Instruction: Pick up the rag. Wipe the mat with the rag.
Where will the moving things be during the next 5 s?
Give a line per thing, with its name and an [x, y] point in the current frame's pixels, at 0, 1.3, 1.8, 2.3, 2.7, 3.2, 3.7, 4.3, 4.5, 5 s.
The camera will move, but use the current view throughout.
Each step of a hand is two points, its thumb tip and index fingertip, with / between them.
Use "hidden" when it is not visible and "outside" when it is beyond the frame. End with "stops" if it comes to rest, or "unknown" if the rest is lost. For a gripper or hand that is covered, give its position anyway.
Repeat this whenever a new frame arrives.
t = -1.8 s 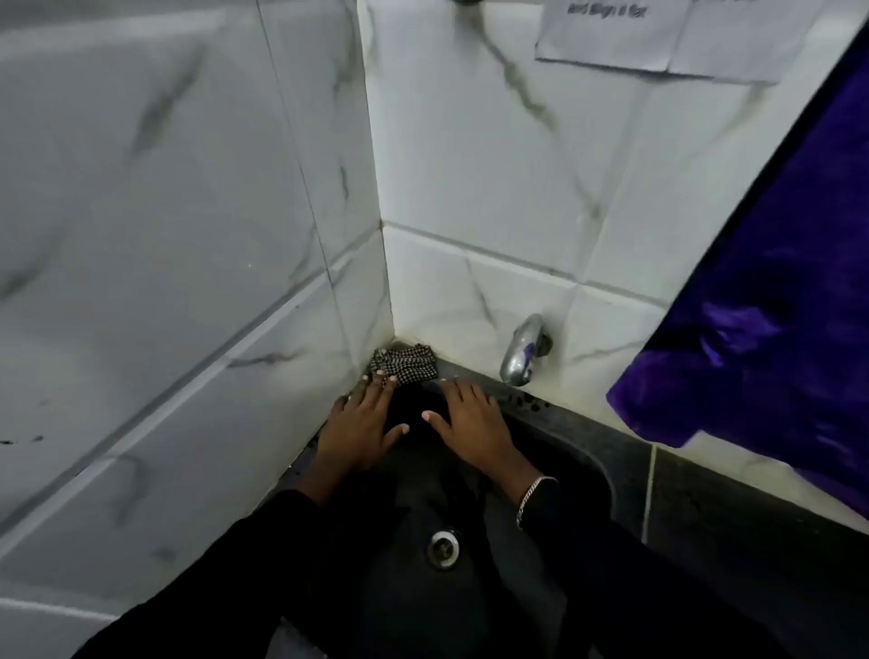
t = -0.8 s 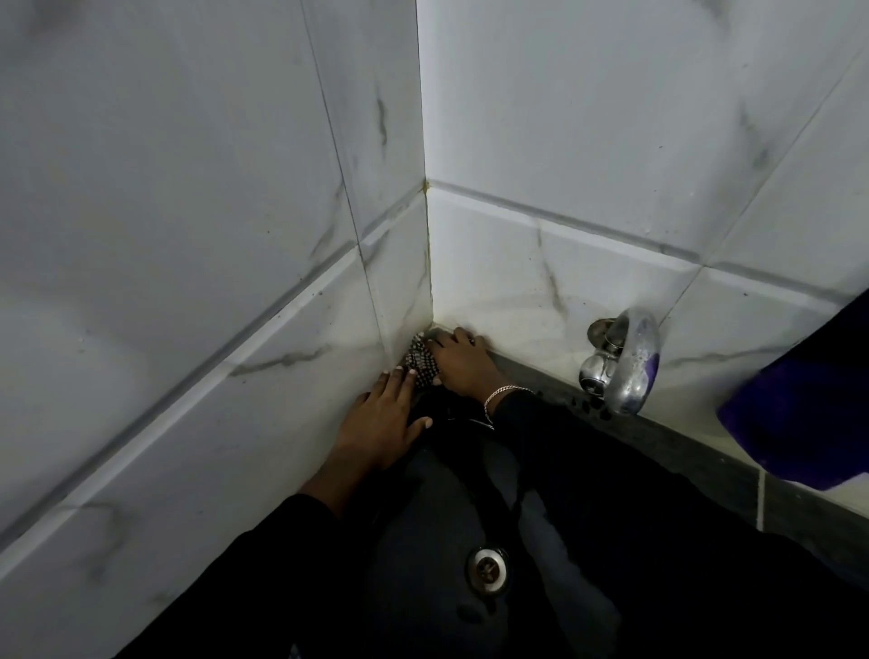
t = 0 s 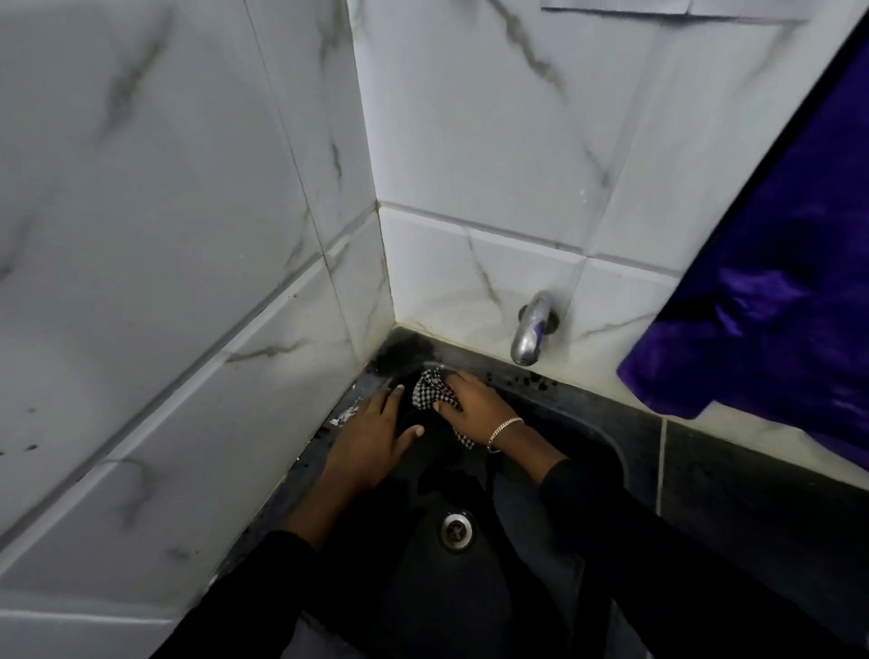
black and white checkered rag: [437, 395] outside outside outside outside outside outside outside outside outside
left hand: [421, 424]/[397, 385] [783, 612]/[794, 582] outside outside outside outside outside outside stops
right hand: [437, 402]/[439, 379] outside/[830, 595] outside outside outside outside outside outside outside outside

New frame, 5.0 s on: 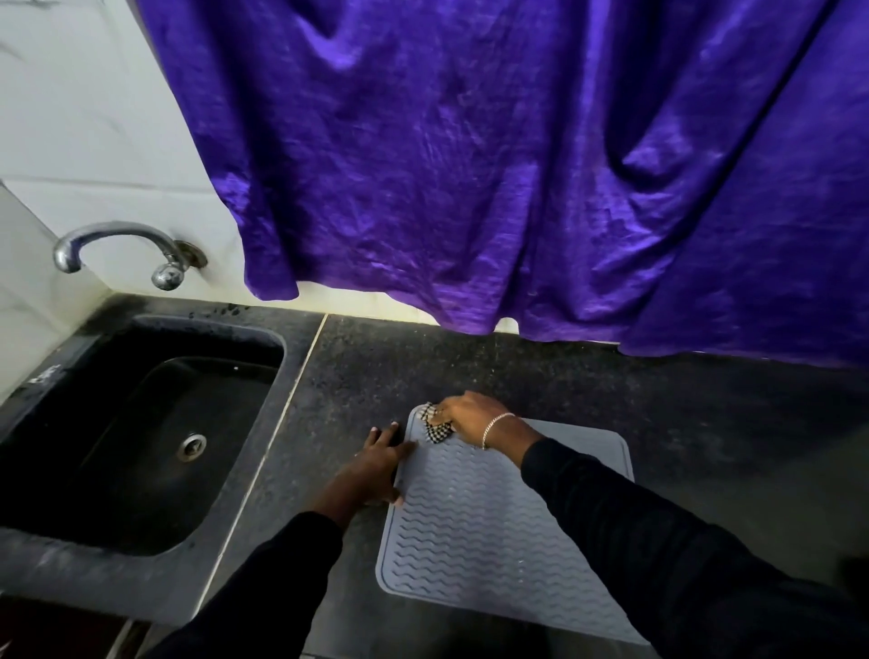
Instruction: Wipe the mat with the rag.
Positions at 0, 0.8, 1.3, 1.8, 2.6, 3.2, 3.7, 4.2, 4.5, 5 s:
black and white checkered rag: [437, 423] [462, 424] [465, 426] [472, 431] [501, 430] [509, 428] [535, 438] [537, 440] [541, 433] [557, 431]
right hand: [458, 427]/[435, 418] [484, 429]/[459, 420] [488, 434]/[462, 425] [497, 437]/[470, 431] [515, 437]/[495, 425] [525, 438]/[505, 424] [550, 444]/[532, 431] [564, 449]/[534, 435] [566, 440]/[538, 427] [570, 441]/[555, 427]

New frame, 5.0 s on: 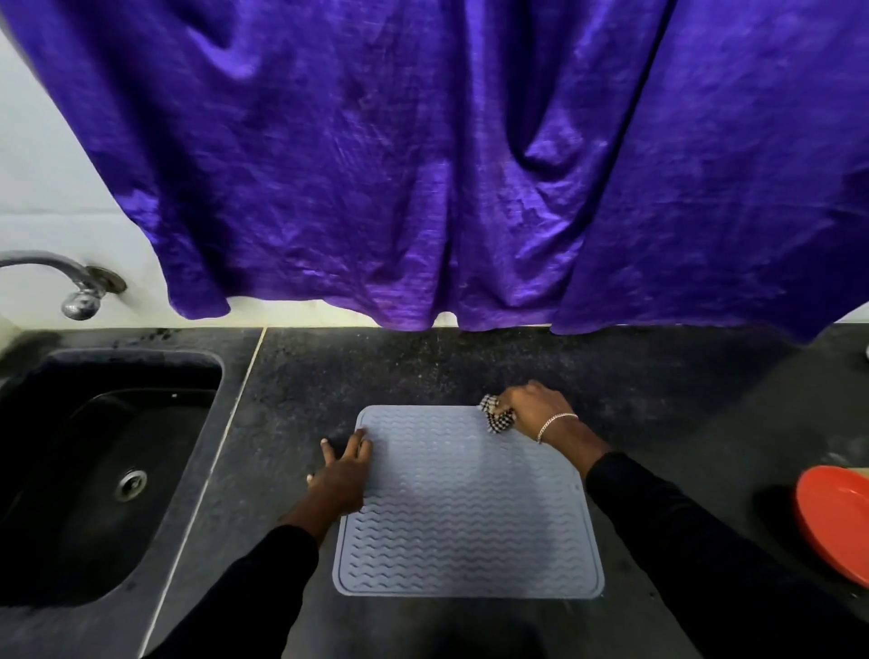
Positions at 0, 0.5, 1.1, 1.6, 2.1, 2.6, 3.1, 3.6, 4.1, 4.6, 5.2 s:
black and white checkered rag: [498, 413] [517, 422] [534, 419] [543, 424] [542, 422] [546, 428] [566, 439] [549, 450] [510, 446] [522, 436] [522, 440]
right hand: [510, 421]/[497, 410] [531, 424]/[518, 416] [544, 429]/[529, 416] [563, 434]/[538, 422] [561, 438]/[538, 421] [570, 441]/[543, 427] [593, 451]/[561, 436] [572, 459]/[543, 449] [536, 454]/[506, 444] [545, 441]/[517, 433] [539, 447]/[518, 438]

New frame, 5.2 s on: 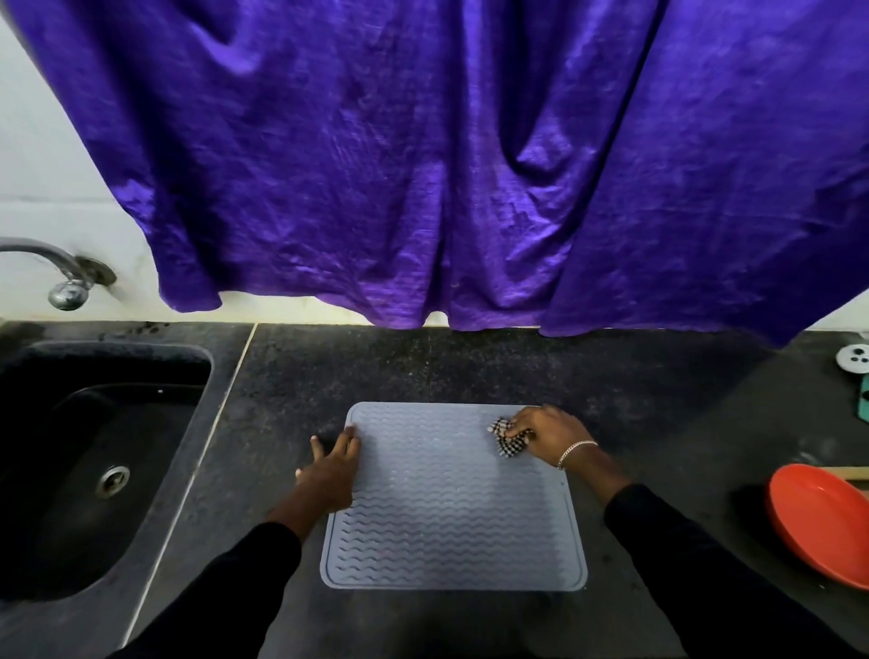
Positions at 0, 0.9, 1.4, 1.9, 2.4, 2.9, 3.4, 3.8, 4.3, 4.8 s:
black and white checkered rag: [509, 436] [462, 438] [480, 437] [477, 446] [445, 446] [432, 440] [444, 433] [429, 449] [415, 441] [436, 445]
right hand: [526, 443]/[505, 435] [488, 447]/[458, 439] [503, 447]/[474, 435] [499, 452]/[473, 440] [464, 454]/[438, 446] [455, 446]/[424, 438] [463, 443]/[439, 434] [446, 462]/[421, 447] [435, 448]/[410, 440] [450, 452]/[431, 439]

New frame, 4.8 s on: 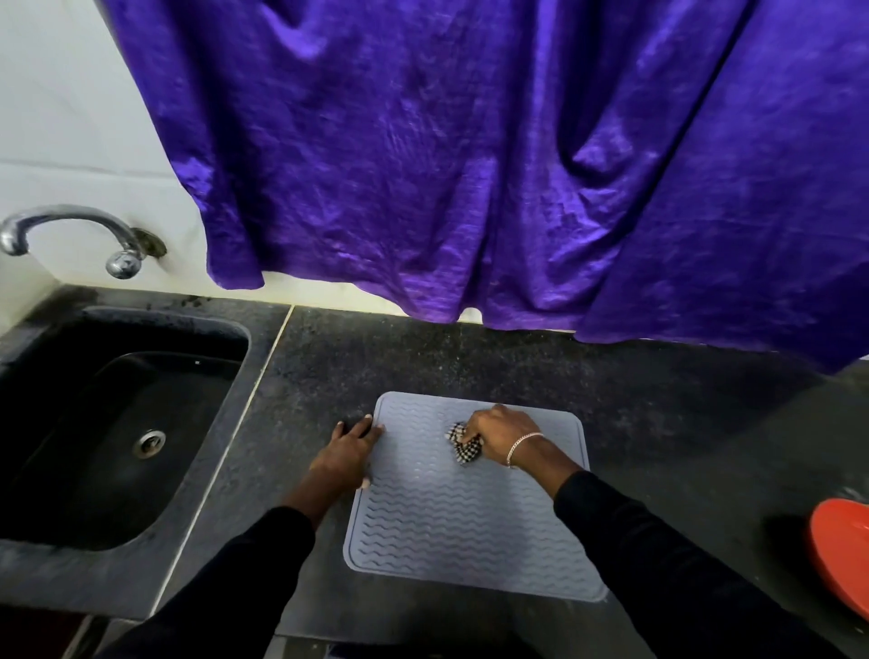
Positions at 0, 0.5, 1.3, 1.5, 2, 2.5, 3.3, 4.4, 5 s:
black and white checkered rag: [464, 442] [419, 440] [420, 443] [405, 431] [405, 439] [396, 445] [390, 462] [412, 456] [430, 453]
left hand: [362, 475]/[377, 421] [364, 478]/[376, 423] [364, 487]/[376, 425] [364, 488]/[375, 424] stops
right hand: [478, 450]/[459, 435] [439, 446]/[413, 435] [438, 447]/[417, 438] [422, 435]/[402, 426] [425, 450]/[401, 434] [418, 455]/[391, 441] [417, 468]/[390, 461] [438, 465]/[409, 454] [454, 464]/[427, 451]

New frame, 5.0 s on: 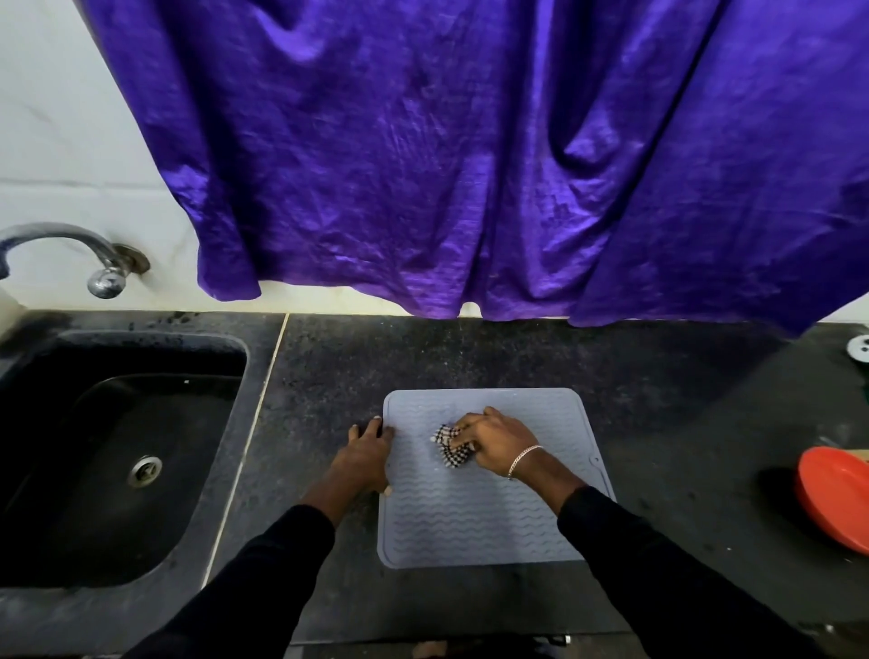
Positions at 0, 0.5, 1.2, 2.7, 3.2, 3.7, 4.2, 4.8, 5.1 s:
black and white checkered rag: [454, 446] [476, 453] [490, 444] [514, 450] [541, 448] [564, 455] [561, 456] [569, 448] [593, 453]
right hand: [479, 453]/[450, 444] [499, 460]/[472, 450] [510, 455]/[484, 445] [536, 455]/[510, 448] [562, 453]/[537, 447] [588, 463]/[560, 456] [592, 465]/[561, 459] [598, 459]/[566, 450] [623, 466]/[591, 455]

